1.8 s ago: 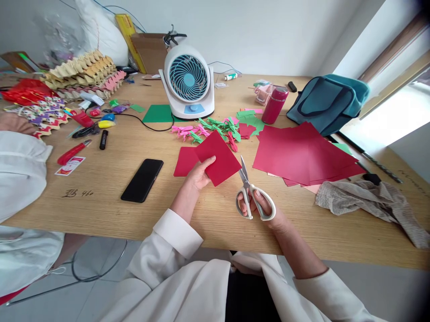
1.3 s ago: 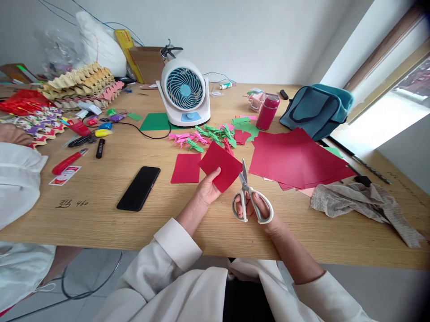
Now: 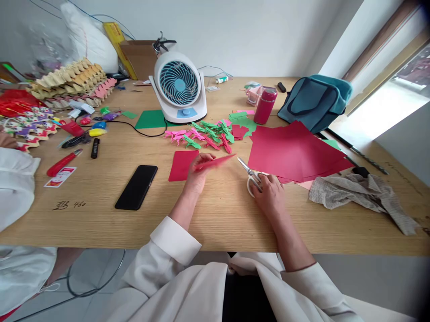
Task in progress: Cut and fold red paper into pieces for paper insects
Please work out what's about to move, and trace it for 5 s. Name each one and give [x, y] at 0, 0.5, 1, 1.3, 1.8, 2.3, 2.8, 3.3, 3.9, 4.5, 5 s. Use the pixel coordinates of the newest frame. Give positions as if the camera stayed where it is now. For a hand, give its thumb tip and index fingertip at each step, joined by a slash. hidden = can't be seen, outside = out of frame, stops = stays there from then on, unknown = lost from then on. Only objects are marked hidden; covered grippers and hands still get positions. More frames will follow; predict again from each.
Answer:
white-handled scissors: [253, 176] [269, 177] [269, 177] [269, 177] [269, 177] [269, 177] [269, 177] [269, 177] [269, 177] [269, 177] [254, 178]
small red paper square: [215, 162] [233, 182] [240, 176] [240, 177] [240, 180] [240, 185] [238, 181] [235, 175] [232, 171] [230, 163] [222, 158]
left hand: [215, 162]/[211, 161] [236, 173]/[230, 165] [238, 179]/[237, 172] [235, 177]/[236, 175] [238, 182]/[237, 179] [239, 185]/[237, 184] [237, 181]/[236, 177] [234, 177]/[233, 172] [231, 172]/[229, 168] [231, 172]/[229, 167] [226, 167]/[222, 162]
right hand: [253, 185]/[256, 180] [249, 179]/[246, 186] [251, 179]/[252, 186] [252, 178]/[251, 184] [253, 178]/[254, 187] [267, 173]/[263, 180] [259, 175]/[259, 184] [249, 179]/[251, 190] [243, 184]/[250, 197] [245, 184]/[250, 195] [255, 181]/[253, 182]

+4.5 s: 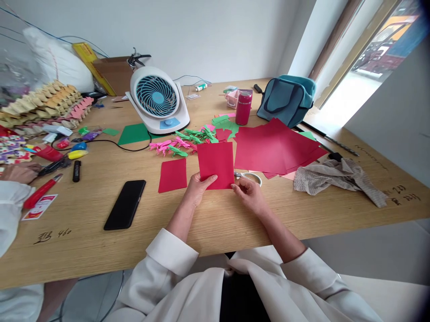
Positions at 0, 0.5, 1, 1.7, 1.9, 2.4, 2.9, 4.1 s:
white-handled scissors: [249, 176] [240, 177] [240, 177] [232, 195] [231, 194] [231, 195] [231, 195] [233, 190]
small red paper square: [216, 165] [208, 162] [196, 160] [197, 162] [197, 161] [196, 162] [196, 162] [199, 162]
left hand: [218, 175]/[216, 170] [212, 170]/[209, 166] [199, 164]/[197, 165] [199, 166]/[196, 167] [199, 166]/[197, 167] [198, 166]/[195, 167] [198, 166]/[195, 167] [203, 166]/[199, 165]
right hand: [232, 184]/[238, 193] [242, 180]/[241, 181] [243, 182]/[244, 180] [236, 194]/[225, 208] [234, 193]/[225, 209] [234, 193]/[225, 208] [234, 193]/[225, 208] [236, 189]/[229, 203]

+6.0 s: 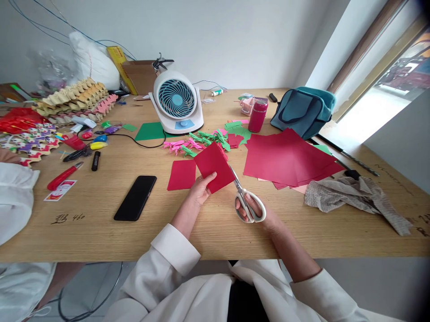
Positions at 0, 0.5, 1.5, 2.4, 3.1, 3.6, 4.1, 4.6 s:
small red paper square: [214, 168] [218, 170] [221, 171] [221, 175] stops
left hand: [218, 173]/[218, 169] [222, 176]/[222, 173] [224, 177]/[226, 174] [218, 173]/[217, 171] [218, 174]/[218, 172] [219, 175]/[219, 173] [219, 173]/[216, 171] [219, 173]/[219, 172]

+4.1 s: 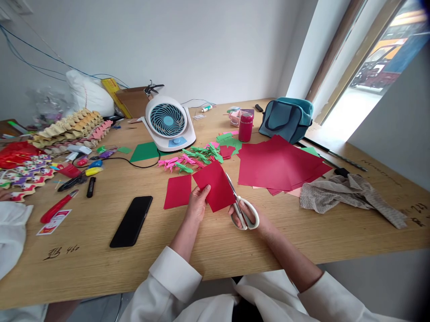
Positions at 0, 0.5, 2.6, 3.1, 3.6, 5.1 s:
small red paper square: [214, 186] [217, 187] [223, 191] [222, 191] [226, 193] [226, 194]
left hand: [213, 186]/[210, 184] [213, 186]/[214, 185] [218, 190]/[217, 188] [218, 189]/[219, 188] [223, 192]/[224, 190] [225, 193]/[225, 191]

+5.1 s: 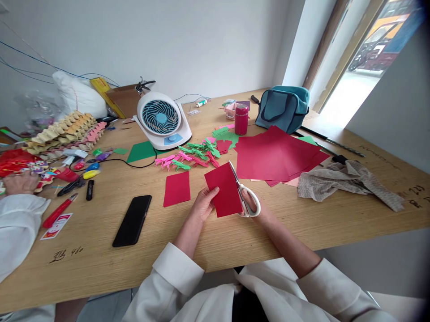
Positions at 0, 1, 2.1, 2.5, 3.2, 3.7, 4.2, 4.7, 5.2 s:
white-handled scissors: [242, 191] [253, 182] [299, 187] stops
small red paper square: [223, 189] [222, 188] [214, 185] [216, 179] [193, 172] [181, 184] stops
small red paper square: hidden hidden hidden hidden [224, 162] [227, 165] [225, 162] [218, 168] [216, 175]
left hand: [221, 188]/[222, 186] [218, 186]/[217, 184] [211, 182]/[211, 182] [208, 180]/[210, 186] [187, 179]/[189, 182] [171, 188]/[167, 181] [179, 190]/[170, 184] [195, 180]/[193, 176] [211, 183]/[207, 174]
right hand: [240, 189]/[241, 206] [252, 181]/[243, 190] [248, 183]/[248, 178] [227, 184]/[233, 189] [240, 173]/[239, 176] [240, 173]/[240, 174] [241, 172]/[239, 172] [237, 176]/[234, 176] [236, 177]/[231, 179]

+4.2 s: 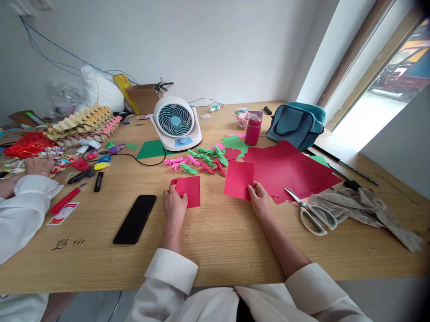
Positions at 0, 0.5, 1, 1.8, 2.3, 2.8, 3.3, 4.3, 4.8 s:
small red paper square: [188, 191] [190, 190] [190, 190] [189, 192] [189, 191] [187, 192] [186, 192] [217, 189] [220, 190]
small red paper square: [239, 180] [233, 187] [235, 199] [232, 193] stops
left hand: [184, 194]/[176, 186] [203, 187]/[201, 182] [219, 193]/[215, 183] [197, 189]/[194, 183] [198, 190]/[196, 189] [193, 192]/[176, 191] [194, 191]/[174, 186] [223, 189]/[217, 183] [225, 192]/[217, 184]
right hand: [249, 186]/[247, 184] [245, 189]/[241, 189] [245, 191]/[239, 192] [243, 194]/[242, 183] [242, 195]/[241, 185] [241, 194]/[240, 185] [241, 194]/[239, 187] [231, 195]/[231, 194] [228, 198]/[230, 201]

